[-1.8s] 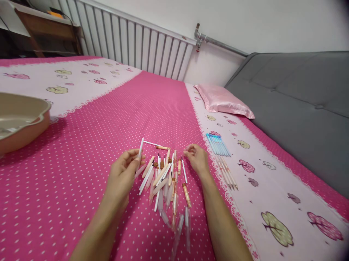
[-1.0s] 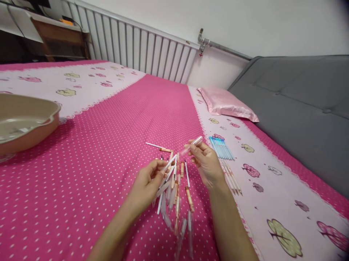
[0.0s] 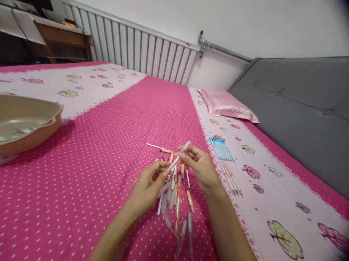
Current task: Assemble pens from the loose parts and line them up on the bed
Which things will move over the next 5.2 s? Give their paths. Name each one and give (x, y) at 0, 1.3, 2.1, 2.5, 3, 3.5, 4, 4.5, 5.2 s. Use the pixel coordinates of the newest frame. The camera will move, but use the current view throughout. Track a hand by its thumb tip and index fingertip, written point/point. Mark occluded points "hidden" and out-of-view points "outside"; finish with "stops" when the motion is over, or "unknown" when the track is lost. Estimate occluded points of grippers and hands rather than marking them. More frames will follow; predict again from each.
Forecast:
translucent pen tip section with white refill: (170, 169) (170, 171) (170, 185) (169, 187) (169, 184) stops
translucent pink pen barrel: (184, 149) (181, 150) (180, 153) stops
left hand: (172, 170)/(175, 167) (174, 171)/(170, 167) (175, 177)/(172, 176) (174, 178)/(171, 178) (177, 179)/(166, 177) (173, 176)/(165, 178) (173, 175)/(167, 178) (176, 176)/(166, 179) (173, 176)/(162, 179)
right hand: (178, 155)/(177, 149) (173, 163)/(173, 154) (175, 166)/(172, 158) (176, 167)/(170, 160) (171, 169)/(172, 160) (174, 166)/(170, 152) (177, 163)/(171, 148) (172, 168)/(170, 152) (172, 167)/(169, 152)

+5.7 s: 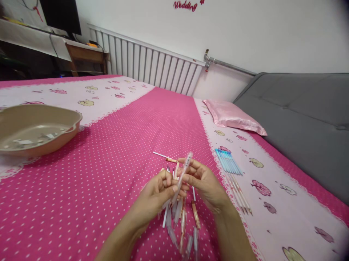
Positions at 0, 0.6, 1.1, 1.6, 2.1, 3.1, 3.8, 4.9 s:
translucent pen tip section with white refill: (177, 192) (176, 193) (175, 189) (176, 187) (176, 183) (176, 181) (184, 177) (167, 175)
translucent pink pen barrel: (187, 163) (186, 164) (185, 163) (183, 163) (185, 163) (191, 157) (197, 153) (160, 154)
left hand: (183, 186)/(172, 188) (181, 183)/(175, 186) (185, 186)/(171, 184) (182, 186)/(172, 180) (183, 183)/(176, 175) (176, 175)/(182, 184) (184, 187)/(185, 201) (163, 167)/(161, 160)
right hand: (181, 176)/(178, 160) (181, 177)/(176, 161) (179, 177)/(177, 170) (177, 178)/(174, 174) (180, 174)/(175, 163) (186, 167)/(181, 159) (193, 163)/(189, 156) (172, 177)/(162, 178)

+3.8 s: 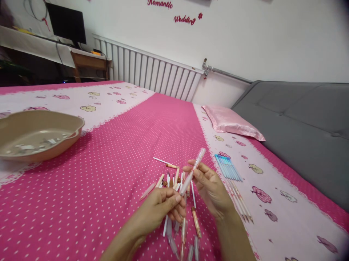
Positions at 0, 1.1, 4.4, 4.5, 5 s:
translucent pen tip section with white refill: (186, 184) (169, 181) (254, 210) stops
translucent pink pen barrel: (198, 159) (163, 161) (243, 191) stops
left hand: (186, 194)/(186, 208) (165, 174)/(163, 166) (158, 170)/(153, 167) (157, 169)/(152, 167) (148, 178)/(146, 174)
right hand: (194, 169)/(190, 162) (173, 183)/(164, 184) (261, 191)/(258, 189) (257, 183)/(255, 179) (196, 182)/(196, 175)

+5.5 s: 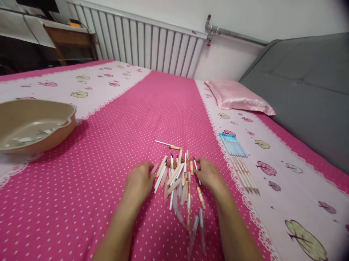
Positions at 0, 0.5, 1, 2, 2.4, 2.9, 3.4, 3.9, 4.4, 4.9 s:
translucent pen tip section: (154, 170) (155, 165) (160, 154) (180, 169) (182, 168) (182, 169) (175, 161) (155, 154) stops
white pen refill: (197, 172) (201, 167) (205, 159) (215, 147) (210, 146) (199, 151) (178, 151) (157, 143) stops
translucent pink pen barrel: (194, 234) (194, 234) (194, 234) (194, 234) (194, 234) (194, 234) (194, 234) (194, 234) (193, 222) (201, 164)
translucent pink pen barrel: (202, 228) (202, 228) (202, 228) (202, 228) (202, 228) (202, 228) (202, 228) (202, 228) (195, 216) (203, 160)
left hand: (152, 173)/(153, 171) (156, 165)/(157, 166) (160, 158)/(158, 155) (180, 169)/(184, 166) (182, 170)/(188, 169) (183, 172)/(189, 165) (176, 165)/(181, 160) (158, 158)/(162, 153) stops
right hand: (197, 169)/(197, 162) (200, 164)/(196, 155) (200, 156)/(194, 154) (213, 146)/(211, 134) (211, 148)/(224, 126) (198, 151)/(207, 131) (197, 167)/(195, 150) (188, 202)/(206, 183) (190, 217)/(201, 195) (198, 166)/(202, 155)

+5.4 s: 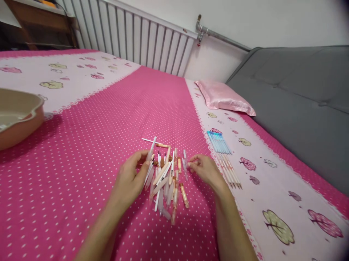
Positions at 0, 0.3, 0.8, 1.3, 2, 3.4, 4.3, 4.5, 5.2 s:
translucent pen tip section: (149, 157) (152, 157) (166, 164) (173, 171) (173, 173) (174, 171) (174, 171) (175, 171) (176, 173)
white pen refill: (153, 146) (156, 146) (171, 151) (180, 161) (181, 163) (180, 161) (180, 159) (181, 159) (182, 160)
translucent pink pen barrel: (185, 159) (185, 159) (191, 151) (205, 140) (196, 143) (190, 145) stops
left hand: (151, 160)/(154, 154) (155, 161)/(157, 156) (168, 168)/(170, 163) (174, 174)/(178, 175) (174, 175)/(180, 173) (176, 176)/(182, 166) (176, 174)/(184, 169) stops
right hand: (190, 162)/(189, 163) (182, 167)/(186, 165) (187, 156)/(190, 146) (200, 143)/(202, 136) (191, 149)/(192, 139) (182, 158)/(181, 144) (183, 158)/(181, 142) (182, 159)/(180, 141) (181, 163)/(179, 144)

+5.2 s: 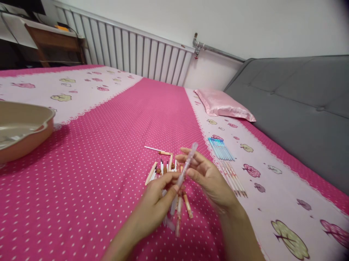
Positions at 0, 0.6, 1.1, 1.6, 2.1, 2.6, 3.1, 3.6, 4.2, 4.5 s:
left hand: (181, 184)/(189, 176) (182, 186)/(189, 176) (181, 184)/(189, 178) (181, 185)/(188, 177) (182, 187)/(188, 176) (181, 185)/(189, 177) (182, 186)/(191, 180) (184, 187)/(190, 184) (184, 188)/(185, 185) (182, 187)/(185, 184)
right hand: (185, 170)/(182, 152) (182, 172)/(184, 152) (186, 170)/(183, 151) (186, 169)/(184, 151) (183, 171)/(183, 153) (185, 171)/(182, 152) (185, 172)/(179, 153) (183, 175)/(178, 158) (180, 176)/(177, 161) (180, 176)/(177, 163)

